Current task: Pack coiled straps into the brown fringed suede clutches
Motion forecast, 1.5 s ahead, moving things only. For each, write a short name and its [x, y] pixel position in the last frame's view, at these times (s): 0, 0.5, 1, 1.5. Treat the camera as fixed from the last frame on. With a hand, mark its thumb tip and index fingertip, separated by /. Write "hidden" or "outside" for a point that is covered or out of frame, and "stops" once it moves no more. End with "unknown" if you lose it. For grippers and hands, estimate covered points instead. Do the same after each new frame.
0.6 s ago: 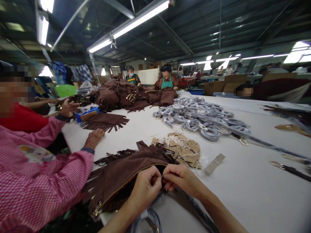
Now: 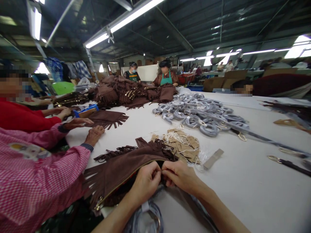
coiled strap in grey plastic wrap: [145, 219] [140, 209] [136, 199] hidden
left hand: [158, 173]/[160, 179] [116, 188]/[127, 174] [118, 170]/[121, 177] [100, 178]/[109, 174]

